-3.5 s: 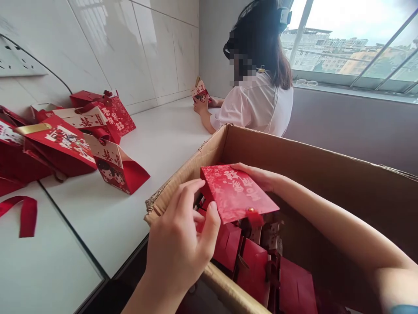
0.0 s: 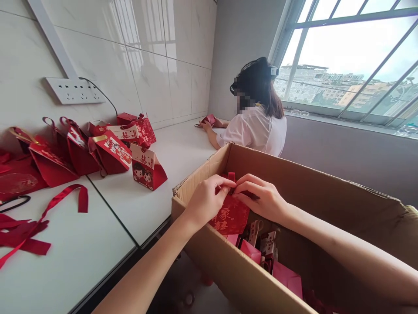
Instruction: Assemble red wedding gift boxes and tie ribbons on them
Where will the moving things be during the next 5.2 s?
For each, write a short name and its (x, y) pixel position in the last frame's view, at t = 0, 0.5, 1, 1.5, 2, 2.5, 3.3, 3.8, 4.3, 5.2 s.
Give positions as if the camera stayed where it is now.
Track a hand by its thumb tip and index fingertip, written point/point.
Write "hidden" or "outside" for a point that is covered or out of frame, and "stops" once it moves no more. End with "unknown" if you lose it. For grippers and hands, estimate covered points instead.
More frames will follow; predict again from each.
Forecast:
red triangular gift box with gold lettering: (230, 212) (238, 215) (245, 220) (254, 199) (245, 223) (246, 223) (249, 223) hidden hidden hidden
left hand: (229, 186)/(236, 188) (232, 192)/(240, 186) (236, 200)/(236, 207) (232, 195)/(234, 197) (232, 196)/(230, 203) (231, 196)/(230, 203) (230, 195)/(229, 202) (225, 232)/(225, 230) outside unknown
right hand: (237, 193)/(235, 196) (243, 176)/(240, 187) (239, 206)/(237, 220) (266, 202)/(255, 187) (250, 219)/(237, 217) (248, 223)/(243, 212) (242, 223)/(244, 207) (233, 190)/(234, 181) outside/(90, 288) outside

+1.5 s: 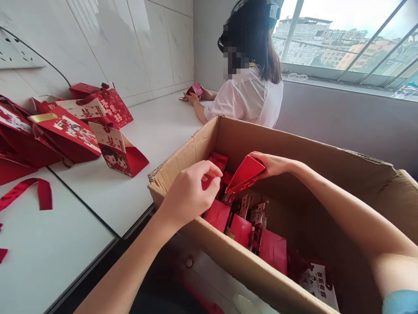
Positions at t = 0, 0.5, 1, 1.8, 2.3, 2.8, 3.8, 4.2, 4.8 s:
red triangular gift box with gold lettering: (244, 176) (236, 200) (236, 200) (240, 199) hidden hidden hidden hidden hidden
left hand: (217, 177)/(220, 180) (218, 178)/(216, 185) (217, 178)/(216, 186) (216, 177)/(215, 184) (204, 227)/(206, 223) outside unknown
right hand: (256, 178)/(246, 164) (240, 195)/(227, 195) (239, 200)/(234, 189) (233, 200)/(234, 184) (219, 171)/(221, 160) outside/(47, 303) outside unknown

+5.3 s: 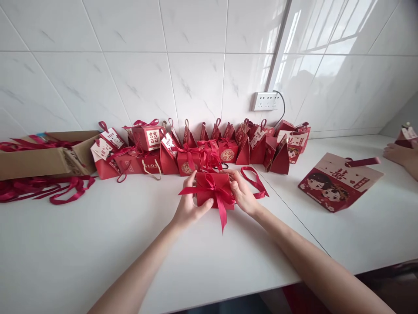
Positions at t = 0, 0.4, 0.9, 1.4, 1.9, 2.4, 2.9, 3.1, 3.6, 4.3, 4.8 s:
red square gift box with gold emblem and rope handles: (214, 190) (205, 188) (208, 193) (206, 196) (206, 197) (201, 194) (196, 195) (196, 195) (201, 195) (203, 201) (203, 207)
red satin ribbon of the square gift box: (214, 189) (207, 187) (207, 183) (206, 180) (205, 180) (201, 174) (191, 145) (189, 152) (201, 180) (200, 191) (197, 199)
left hand: (212, 197)/(197, 171) (203, 193)/(189, 167) (199, 185)/(191, 174) (188, 179)/(180, 192) (143, 169)/(142, 179) (139, 132)/(145, 147) (177, 126)/(166, 109) (155, 112)/(159, 110) (199, 185)/(181, 183) (190, 199)/(186, 207) (190, 206)/(183, 212)
right hand: (231, 182)/(220, 171) (213, 205)/(220, 166) (231, 175)/(231, 176) (228, 174)/(238, 189) (260, 161)/(268, 172) (241, 135)/(239, 146) (210, 121)/(192, 117) (222, 116)/(214, 132) (205, 187)/(224, 180) (216, 192)/(228, 198) (200, 198)/(195, 205)

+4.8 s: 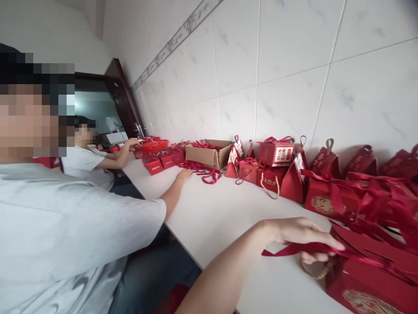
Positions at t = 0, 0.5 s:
red square gift box with gold emblem and rope handles: (376, 279) (386, 289)
red satin ribbon of the square gift box: (366, 258) (383, 269)
right hand: (355, 255)/(334, 255) outside

